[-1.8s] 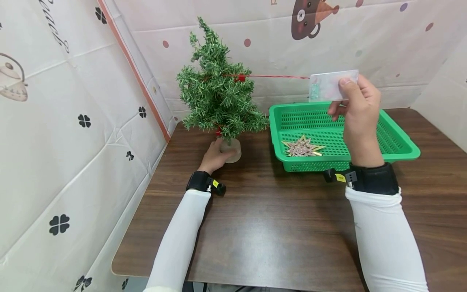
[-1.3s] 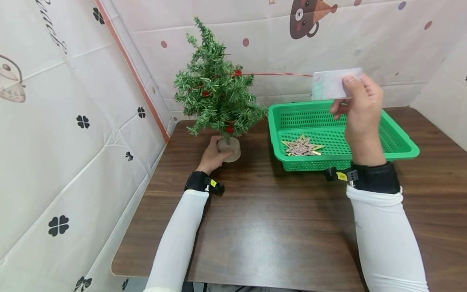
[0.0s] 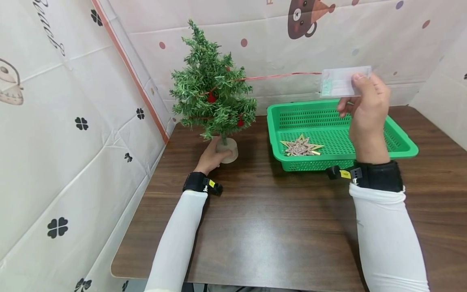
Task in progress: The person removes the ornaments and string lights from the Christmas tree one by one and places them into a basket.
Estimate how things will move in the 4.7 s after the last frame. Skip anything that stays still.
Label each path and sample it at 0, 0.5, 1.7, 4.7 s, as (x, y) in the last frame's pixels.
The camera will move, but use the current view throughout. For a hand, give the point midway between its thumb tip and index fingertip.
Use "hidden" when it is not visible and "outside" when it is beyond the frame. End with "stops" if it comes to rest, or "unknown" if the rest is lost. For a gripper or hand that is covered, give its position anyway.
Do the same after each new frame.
red string lights with battery box: (285, 75) (291, 73) (294, 71) (308, 77)
right hand: (355, 74) (368, 71) (377, 70) (444, 52)

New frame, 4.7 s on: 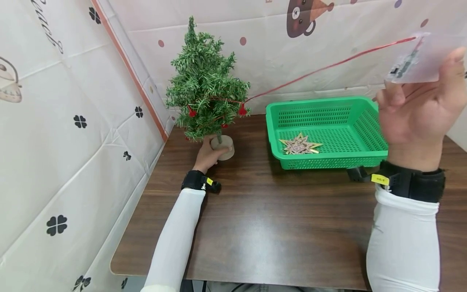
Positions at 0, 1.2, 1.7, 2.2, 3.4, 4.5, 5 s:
red string lights with battery box: (306, 75) (306, 81) (304, 81) (298, 83) (304, 86) (318, 79) (320, 81)
right hand: (441, 51) outside (466, 64) outside outside outside outside

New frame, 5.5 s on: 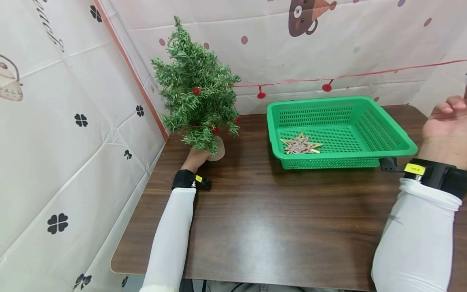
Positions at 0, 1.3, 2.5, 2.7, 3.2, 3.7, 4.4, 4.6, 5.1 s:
small artificial Christmas tree: (197, 91) (189, 91) (189, 91) (189, 91) (189, 91) (189, 91) (190, 91) (190, 91) (186, 92)
red string lights with battery box: (325, 79) (326, 98) (279, 133) (279, 134) (279, 134) (279, 134) (279, 134) (279, 134) (255, 125)
right hand: outside outside (364, 131) (363, 132) (359, 134) (354, 137) (318, 122) (287, 119) (261, 127)

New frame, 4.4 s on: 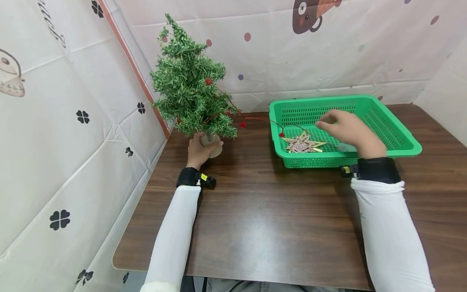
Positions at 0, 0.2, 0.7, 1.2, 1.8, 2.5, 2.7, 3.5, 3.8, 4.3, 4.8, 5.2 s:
small artificial Christmas tree: (192, 88) (192, 89) (188, 89) (192, 88) (196, 86) (198, 87) (201, 86) (210, 93) (216, 93) (228, 90) (223, 88) (211, 90)
red string lights with battery box: (282, 132) (282, 132) (257, 124) (268, 99) (279, 84) (285, 85) (283, 85) (293, 84) (294, 83) (306, 79) (298, 77) (282, 86)
left hand: (213, 137) (213, 137) (212, 136) (212, 136) (213, 138) (215, 137) (214, 137) (219, 147) (220, 147) (227, 152) (226, 147) (220, 152)
right hand: (321, 121) (290, 118) (263, 125) (287, 104) (303, 84) (309, 84) (304, 84) (326, 74) (329, 72) (355, 59) (337, 63) (311, 71)

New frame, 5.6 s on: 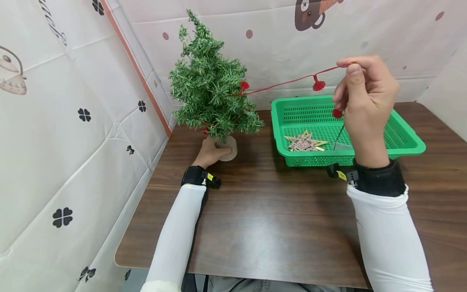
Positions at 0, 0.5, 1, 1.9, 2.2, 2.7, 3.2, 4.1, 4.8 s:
left hand: (232, 146) (229, 150) (226, 142) (225, 140) (224, 140) (224, 140) (225, 139) (222, 141) (226, 141)
right hand: (349, 60) (347, 63) (349, 64) (354, 65) (355, 66) (357, 67) (358, 70) (372, 63) (378, 69)

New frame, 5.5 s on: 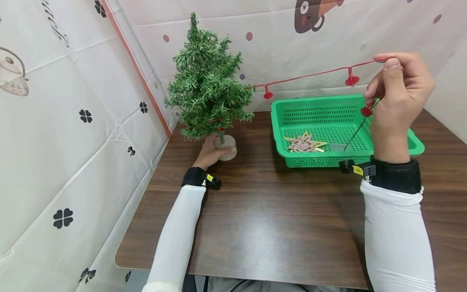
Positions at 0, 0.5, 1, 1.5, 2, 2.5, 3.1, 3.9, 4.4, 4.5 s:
red string lights with battery box: (320, 73) (323, 76) (321, 83) (323, 85) (322, 92) (322, 95) (320, 103) (318, 112) stops
right hand: (388, 54) (404, 51) (405, 61) (408, 66) (422, 79) (442, 79) (438, 93) (441, 102) stops

